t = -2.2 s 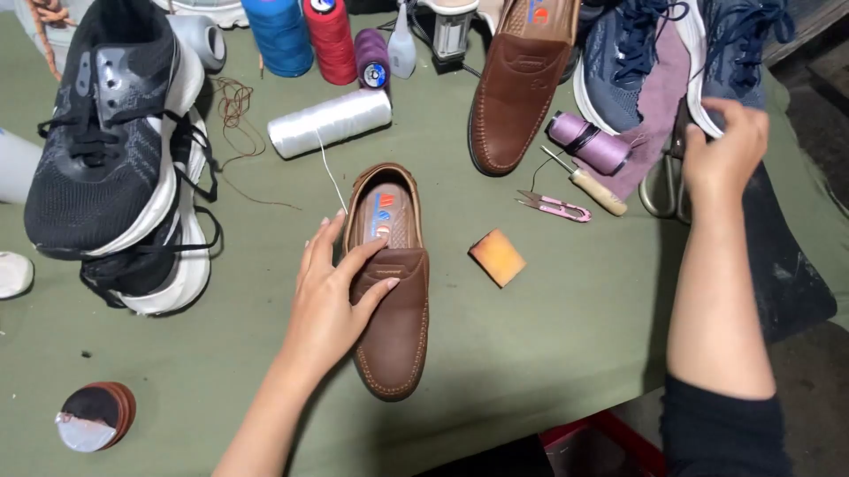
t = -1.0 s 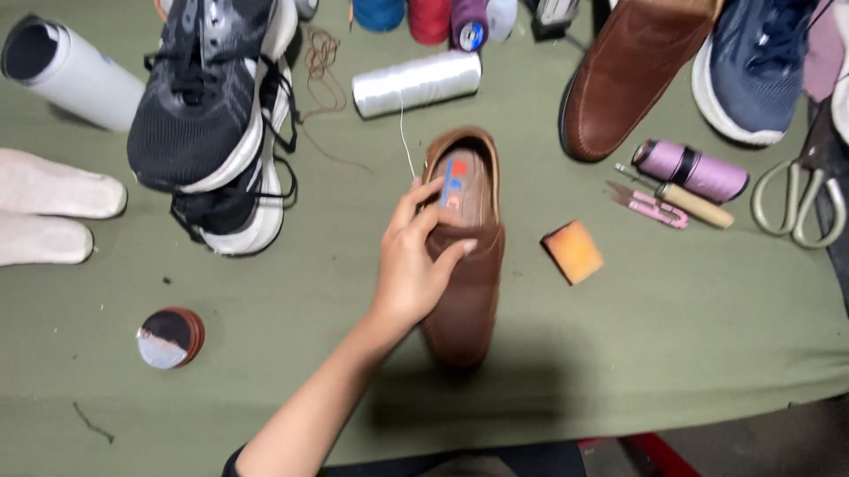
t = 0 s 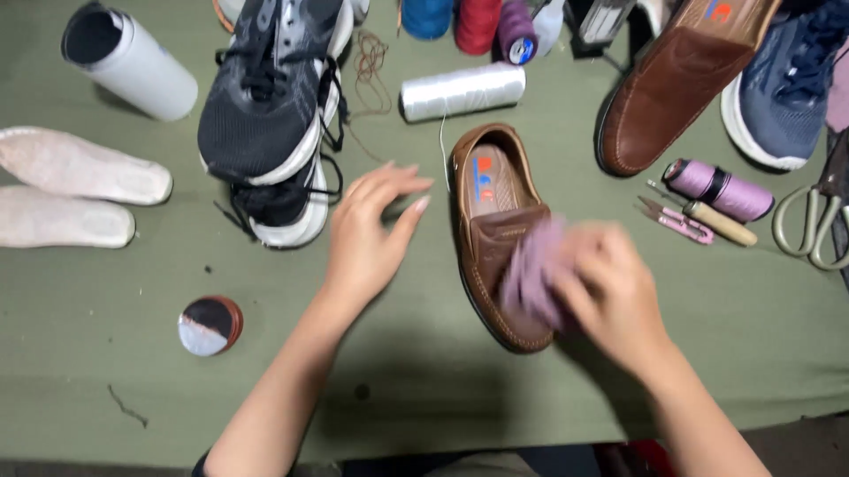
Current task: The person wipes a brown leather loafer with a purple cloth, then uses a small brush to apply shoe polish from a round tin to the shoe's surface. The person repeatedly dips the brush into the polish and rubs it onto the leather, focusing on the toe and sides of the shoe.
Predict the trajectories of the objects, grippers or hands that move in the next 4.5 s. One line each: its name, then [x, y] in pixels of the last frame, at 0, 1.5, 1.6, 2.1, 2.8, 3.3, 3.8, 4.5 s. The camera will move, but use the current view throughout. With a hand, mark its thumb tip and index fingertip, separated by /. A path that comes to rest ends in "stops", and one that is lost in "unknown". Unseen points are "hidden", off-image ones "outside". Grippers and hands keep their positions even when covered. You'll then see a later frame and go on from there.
brown leather loafer: [501, 236] [504, 245] [488, 252] [439, 331] [457, 353] [355, 242] [416, 321] [427, 324]
purple cloth: [535, 276] [667, 307] [672, 315] [521, 195] [537, 203] [581, 393] [661, 267] hidden
left hand: [421, 206]/[430, 188] [518, 212]/[506, 220] [465, 206]/[468, 217] [378, 260]/[380, 309] [359, 274]/[379, 340] [253, 193]/[263, 266] [376, 299]/[347, 351] [416, 316]/[379, 354]
right hand: [539, 281]/[538, 272] [679, 318]/[686, 304] [675, 332]/[672, 324] [516, 203]/[510, 199] [507, 199]/[512, 183] [588, 388]/[576, 380] [678, 281]/[675, 272] unknown

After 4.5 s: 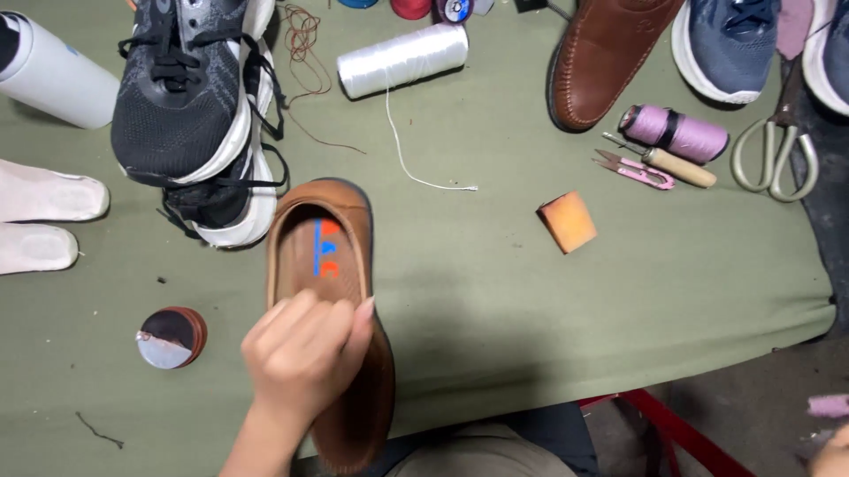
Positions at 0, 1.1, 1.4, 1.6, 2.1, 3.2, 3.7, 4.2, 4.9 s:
brown leather loafer: [332, 311] [398, 266] [398, 266] [398, 266] [250, 344] [386, 311] [289, 339] [382, 334] [387, 219]
purple cloth: hidden [794, 358] [737, 335] [683, 332] [405, 261] [676, 249] [370, 160] [687, 247] [584, 229]
orange polishing sponge: [568, 221] [557, 159] [438, 62] [511, 66] stops
left hand: [361, 302]/[330, 345] [531, 148]/[545, 138] [446, 105]/[429, 5] [412, 210]/[375, 162] [319, 379]/[267, 392] [412, 327]/[364, 345] [341, 377]/[305, 388] [426, 350]/[377, 373] [436, 232]/[401, 216]

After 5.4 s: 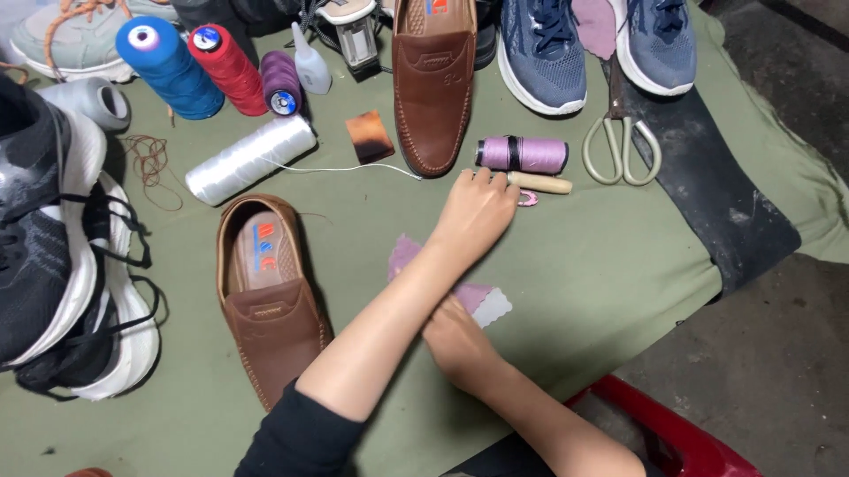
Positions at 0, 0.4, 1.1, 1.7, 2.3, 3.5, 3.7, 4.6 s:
purple cloth: [444, 281] [448, 214] [457, 273] [473, 369] stops
orange polishing sponge: [370, 136] [370, 136] [370, 136] [353, 163] [414, 121] [414, 304] [425, 311] [359, 408]
round shoe polish tin: outside outside outside outside outside [325, 391] [332, 399] [281, 455]
pink thread snips: [525, 199] [519, 162] [477, 185] hidden hidden [499, 217] stops
wooden-handled awl: [539, 183] [540, 155] [543, 174] stops
left hand: [499, 194]/[500, 203] [498, 148]/[496, 152] [533, 212]/[540, 207] outside outside [340, 412]/[273, 391] [353, 423]/[280, 393] outside/[228, 440]
right hand: [414, 319]/[396, 302] [427, 249]/[417, 241] unknown

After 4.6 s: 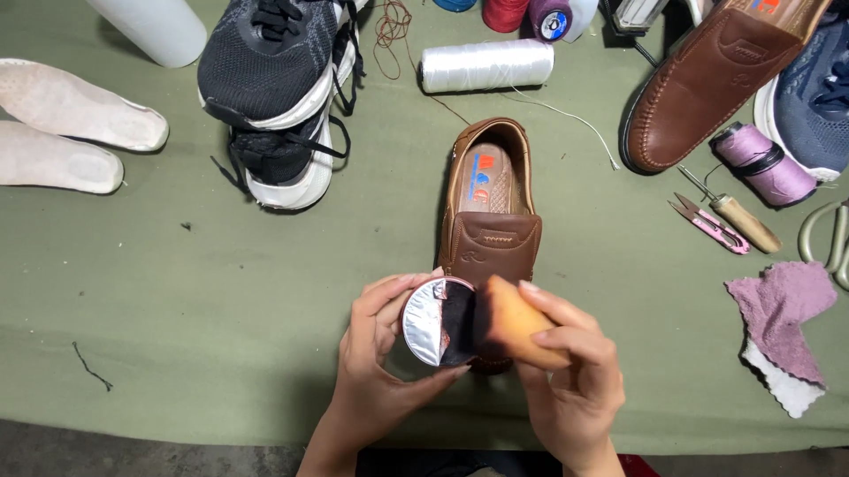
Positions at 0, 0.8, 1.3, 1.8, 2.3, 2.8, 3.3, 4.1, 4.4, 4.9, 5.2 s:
orange polishing sponge: [511, 325] [472, 357] [466, 335] [451, 326] [440, 323] [439, 324] [432, 325] [433, 332] [451, 319] [426, 330] [470, 324]
round shoe polish tin: [440, 322] [418, 342] [422, 324] [417, 321] [411, 316] [404, 321] [398, 325] [406, 322] [387, 319] [389, 324] [379, 318]
left hand: [467, 367]/[410, 280] [408, 408]/[413, 295] [397, 370]/[420, 284] [385, 365]/[408, 281] [382, 365]/[401, 276] [390, 370]/[389, 281] [371, 373]/[386, 283] [422, 377]/[394, 306] [353, 360]/[372, 277] [383, 375]/[372, 290] [365, 362]/[356, 281]
right hand: [520, 350]/[544, 342] [475, 386]/[477, 348] [461, 362]/[451, 334] [452, 358]/[442, 329] [450, 353]/[434, 325] [447, 348]/[435, 322] [444, 356]/[427, 329] [445, 350]/[426, 341] [475, 332]/[457, 315] [444, 343]/[422, 331] [496, 329]/[482, 326]

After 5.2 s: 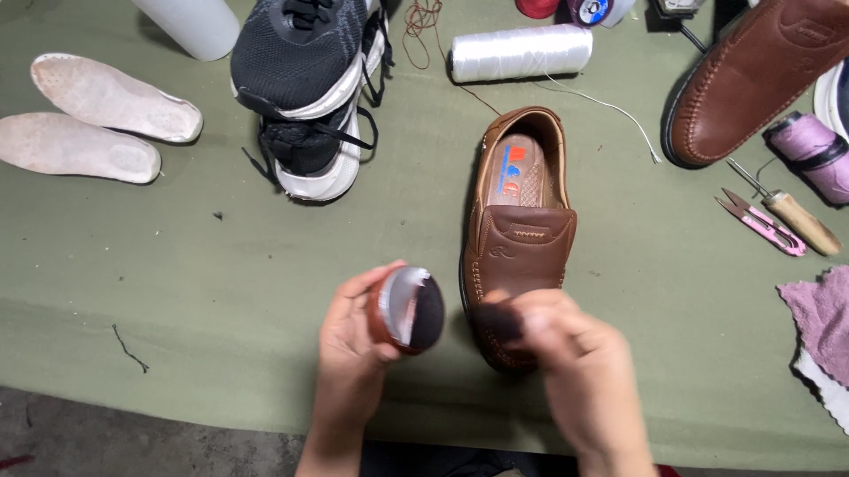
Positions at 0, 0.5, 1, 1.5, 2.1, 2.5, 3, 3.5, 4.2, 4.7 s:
orange polishing sponge: [497, 319] [628, 306] [622, 300] [609, 306] [613, 299] [619, 297] [569, 297] [558, 289] [516, 270] [520, 281]
round shoe polish tin: [405, 310] [256, 263] [255, 277] stops
left hand: [390, 353]/[382, 272] [275, 290]/[204, 245] [384, 349]/[355, 308] [511, 377]/[482, 286] [526, 380]/[482, 285] [521, 369]/[461, 276] [470, 286]/[468, 248] [449, 282]/[492, 261] [454, 292]/[486, 269] [454, 292]/[483, 268]
right hand: [524, 325]/[510, 322] [650, 310]/[624, 283] [644, 306]/[616, 274] [642, 327]/[613, 293] [649, 313]/[618, 272] [653, 309]/[624, 268] [603, 303]/[577, 269] [577, 314]/[567, 285] [515, 288]/[513, 263] [529, 304]/[515, 280]

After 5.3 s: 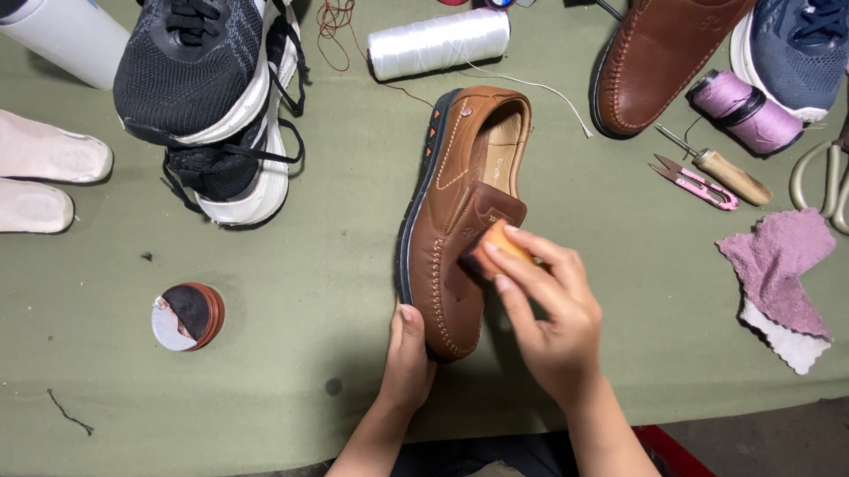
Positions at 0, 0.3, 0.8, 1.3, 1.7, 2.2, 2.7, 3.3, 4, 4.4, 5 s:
orange polishing sponge: [491, 252] [464, 263] [475, 279] [457, 245] [466, 285] [466, 233] [445, 272] [478, 307] [444, 265] [485, 281] [475, 198]
left hand: [404, 306]/[423, 275] [401, 302]/[438, 267] [400, 303]/[438, 271] [402, 302]/[441, 269] [400, 302]/[436, 271] [400, 304]/[434, 271] [400, 300]/[441, 266] [398, 300]/[435, 271] [391, 295]/[439, 260] [394, 299]/[440, 271] [400, 303]/[435, 272]
right hand: [502, 276]/[493, 250] [470, 290]/[451, 267] [500, 301]/[471, 283] [462, 277]/[445, 250] [483, 307]/[455, 291] [484, 256]/[468, 229] [455, 306]/[433, 278] [498, 335]/[469, 318] [453, 297]/[436, 267] [517, 306]/[484, 281] [471, 232]/[464, 195]

